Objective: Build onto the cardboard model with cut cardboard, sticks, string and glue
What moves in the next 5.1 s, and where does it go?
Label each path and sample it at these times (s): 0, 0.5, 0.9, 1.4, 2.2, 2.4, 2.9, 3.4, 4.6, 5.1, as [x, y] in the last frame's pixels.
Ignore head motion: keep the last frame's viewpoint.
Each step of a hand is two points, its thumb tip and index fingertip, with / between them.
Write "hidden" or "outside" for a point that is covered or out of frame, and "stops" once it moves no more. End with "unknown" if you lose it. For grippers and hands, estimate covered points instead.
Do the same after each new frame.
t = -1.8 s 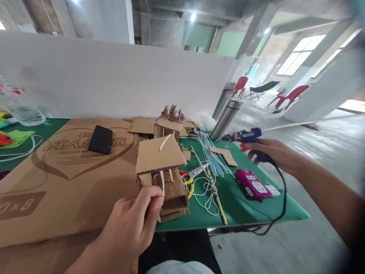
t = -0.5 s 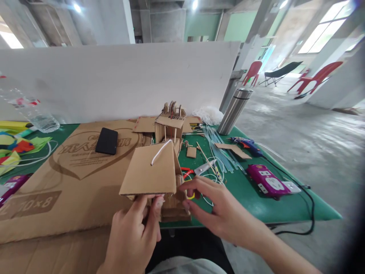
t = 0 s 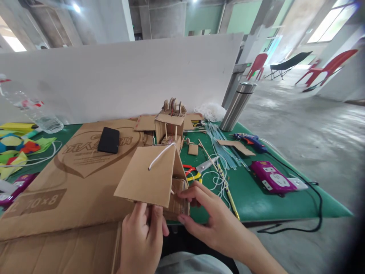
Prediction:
thin wooden stick: [209, 158] [209, 158] [209, 158] [205, 150] [232, 147] [242, 177] [222, 193] [242, 214] [202, 233] [202, 234]
left hand: [159, 200]/[161, 214] [160, 200]/[160, 218] [163, 203]/[164, 207] [164, 205]/[163, 210] [157, 203]/[160, 205] [160, 201]/[161, 203] [163, 198]/[163, 205] [159, 199]/[160, 204] [163, 203]/[163, 206] [163, 202]/[164, 206]
right hand: [183, 214]/[176, 199] [182, 214]/[177, 201] [189, 213]/[183, 195] [211, 162]/[214, 163] [243, 165]/[239, 160] [248, 195]/[245, 192] [248, 208]/[249, 209] [280, 208]/[272, 215] [197, 222]/[186, 224] [195, 222]/[183, 224]

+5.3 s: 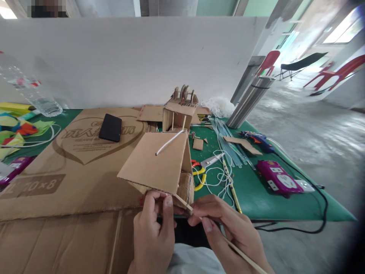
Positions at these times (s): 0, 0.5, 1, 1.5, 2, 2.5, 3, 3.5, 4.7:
left hand: [169, 196]/[169, 199] [169, 195]/[169, 200] [169, 198]/[169, 200] [170, 199]/[170, 201] [169, 196]/[169, 200] [171, 197]/[170, 199] [169, 195]/[169, 199] [171, 195]/[170, 199] [171, 199]/[168, 191]
right hand: [203, 218]/[192, 218] [203, 215]/[193, 215] [201, 212]/[191, 214] [201, 213]/[191, 215] [201, 210]/[191, 214] [199, 213]/[189, 215] [203, 205]/[193, 212] [199, 216]/[190, 217] [199, 211]/[189, 215]

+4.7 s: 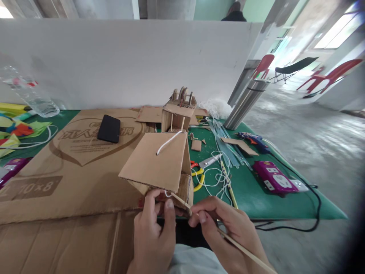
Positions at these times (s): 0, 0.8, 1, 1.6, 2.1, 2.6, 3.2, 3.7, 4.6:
long cardboard model with rods, sliding box and string: [159, 173] [161, 175] [163, 177] [164, 177] [164, 177] [163, 176] [167, 177] [167, 177] [190, 181]
thin wooden stick: [220, 232] [230, 235] [231, 235] [230, 236] [229, 237] [228, 238] [228, 237] [228, 239] [229, 242]
left hand: [171, 200]/[168, 192] [170, 204]/[167, 207] [170, 207]/[170, 207] [170, 210]/[172, 211] [171, 209]/[173, 206] [170, 209]/[175, 205] [170, 210]/[175, 207] [169, 210]/[176, 208] [179, 211]/[175, 206]
right hand: [198, 212]/[189, 216] [211, 210]/[200, 216] [210, 211]/[199, 217] [209, 214]/[198, 222] [210, 214]/[201, 222] [212, 219]/[201, 227] [208, 213]/[198, 223] [207, 219]/[197, 227] [211, 221]/[200, 228]

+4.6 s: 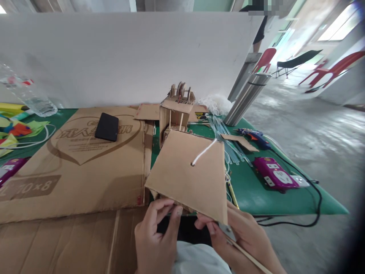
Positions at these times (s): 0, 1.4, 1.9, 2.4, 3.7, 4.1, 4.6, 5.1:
long cardboard model with rods, sliding box and string: [188, 179] [180, 175] [176, 173] [172, 172] [143, 173] [122, 183] [121, 180] [137, 178]
thin wooden stick: [228, 240] [236, 241] [240, 242] [234, 238] [259, 206] [213, 160] [204, 152] [204, 152]
left hand: [178, 209]/[173, 204] [177, 203]/[171, 205] [176, 202]/[169, 200] [177, 203]/[171, 204] [167, 207]/[160, 198] [146, 203]/[134, 198] [133, 185]/[135, 174] [124, 182]/[142, 169]
right hand: [209, 218]/[199, 226] [200, 219]/[196, 222] [213, 226]/[209, 226] [204, 219]/[197, 218] [233, 177]/[227, 167] [217, 154]/[211, 149] [175, 210]/[179, 157] [175, 199]/[179, 150]

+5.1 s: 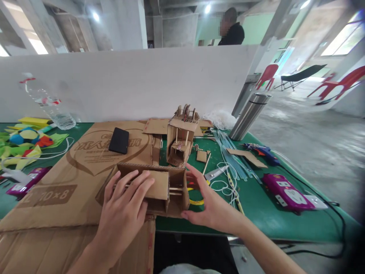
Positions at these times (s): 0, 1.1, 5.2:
blue hot glue gun: [261, 151] [261, 151] [275, 140]
long cardboard model with rods, sliding box and string: [147, 190] [181, 183] [200, 178]
left hand: [136, 193]/[153, 182] [150, 185]/[162, 173] unknown
right hand: [183, 213]/[186, 164] [211, 200]/[211, 163] [267, 146]/[273, 151]

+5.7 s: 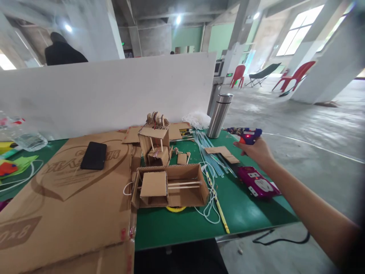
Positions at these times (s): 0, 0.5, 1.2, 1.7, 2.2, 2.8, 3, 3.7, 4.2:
blue hot glue gun: [247, 135] [250, 152] [258, 200] [276, 206] [281, 208] [217, 218] [193, 212] [180, 205] [179, 202]
long cardboard model with rods, sliding box and string: [169, 186] [169, 186] [167, 185] [168, 185] [166, 188] [143, 186] [147, 185] [146, 189] [145, 190]

